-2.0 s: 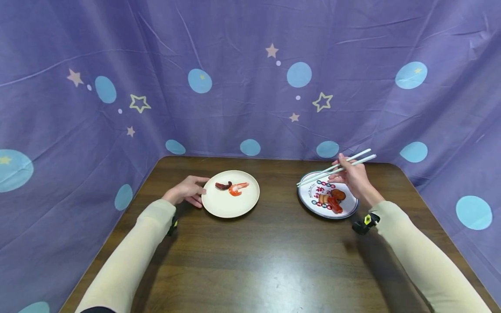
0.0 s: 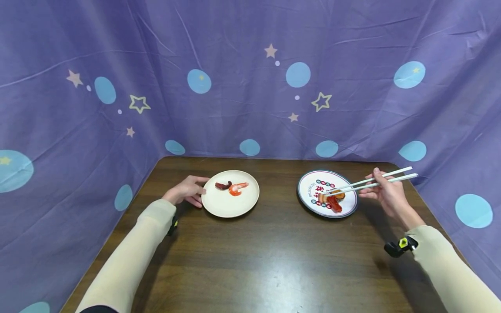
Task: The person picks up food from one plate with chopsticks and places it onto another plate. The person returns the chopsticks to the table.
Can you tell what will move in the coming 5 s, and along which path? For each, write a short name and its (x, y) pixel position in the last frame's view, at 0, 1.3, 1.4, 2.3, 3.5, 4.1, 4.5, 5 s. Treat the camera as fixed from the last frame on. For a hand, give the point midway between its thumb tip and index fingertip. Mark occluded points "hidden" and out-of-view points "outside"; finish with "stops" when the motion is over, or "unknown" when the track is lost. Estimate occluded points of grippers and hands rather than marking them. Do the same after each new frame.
pair of pale green chopsticks: (371, 182) (376, 190) (375, 190) (373, 189) (363, 182) (359, 170) (355, 169) (348, 163)
red strip of meat: (334, 204) (333, 205) (332, 205) (330, 205) (326, 201) (325, 188) (325, 188) (319, 185)
right hand: (366, 175) (369, 182) (367, 182) (367, 180) (356, 174) (353, 161) (349, 159) (342, 156)

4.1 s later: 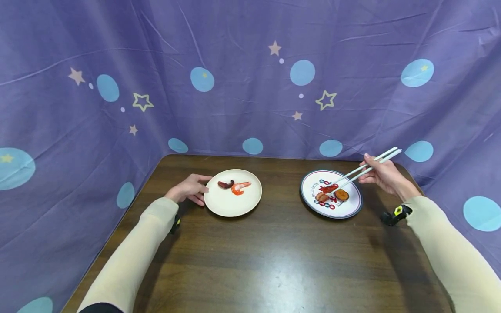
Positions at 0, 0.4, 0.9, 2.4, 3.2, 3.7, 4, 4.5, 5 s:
pair of pale green chopsticks: (363, 170) (359, 169) (352, 163) (336, 161) (323, 162) (316, 161) (311, 161) (307, 159) (299, 158)
red strip of meat: (329, 189) (328, 188) (322, 186) (307, 182) (296, 183) (288, 183) (284, 182) (279, 182) (272, 181)
right hand: (357, 161) (353, 159) (346, 156) (330, 153) (317, 153) (310, 152) (306, 152) (301, 150) (293, 149)

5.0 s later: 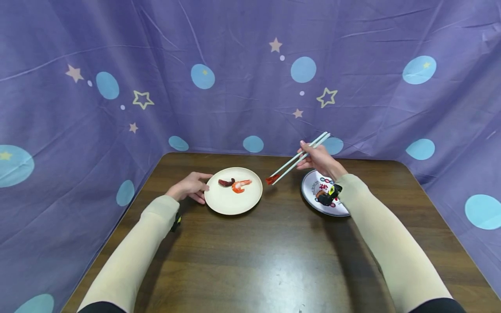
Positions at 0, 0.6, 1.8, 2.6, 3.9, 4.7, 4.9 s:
pair of pale green chopsticks: (300, 156) (290, 159) (275, 166) (263, 168) (249, 172) stops
red strip of meat: (272, 179) (262, 181) (248, 187) (236, 189) (223, 192) stops
right hand: (294, 147) (284, 150) (269, 157) (258, 158) (244, 161) stops

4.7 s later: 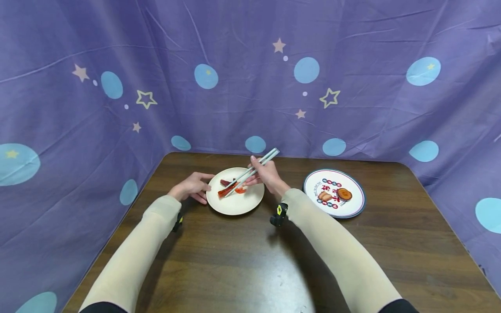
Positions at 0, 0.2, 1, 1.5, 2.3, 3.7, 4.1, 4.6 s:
pair of pale green chopsticks: (251, 171) (252, 170) (260, 167) (266, 165) (277, 167) (303, 167) (307, 168) (316, 170)
right hand: (244, 162) (245, 161) (254, 158) (260, 157) (273, 156) (298, 157) (303, 158) (311, 159)

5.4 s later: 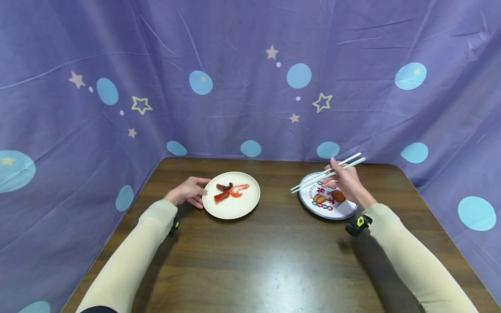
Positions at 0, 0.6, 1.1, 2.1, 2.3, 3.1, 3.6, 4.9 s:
pair of pale green chopsticks: (327, 173) (346, 176) (361, 180) (359, 183) (357, 182) (357, 184) stops
right hand: (322, 164) (341, 167) (352, 172) (348, 175) stops

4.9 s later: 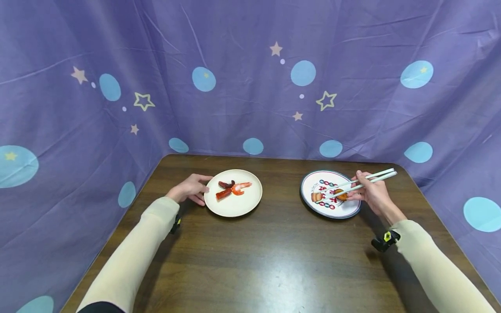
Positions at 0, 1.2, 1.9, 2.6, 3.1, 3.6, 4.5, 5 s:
pair of pale green chopsticks: (357, 184) (360, 177) (358, 171) (354, 168) (349, 165) (343, 163) (326, 164) (321, 163)
striped pork belly chunk: (317, 197) (320, 188) (321, 183) (319, 180) (314, 178) (309, 178) (294, 179) (288, 177)
right hand: (349, 176) (355, 168) (354, 162) (352, 159) (347, 157) (340, 155) (324, 154) (318, 153)

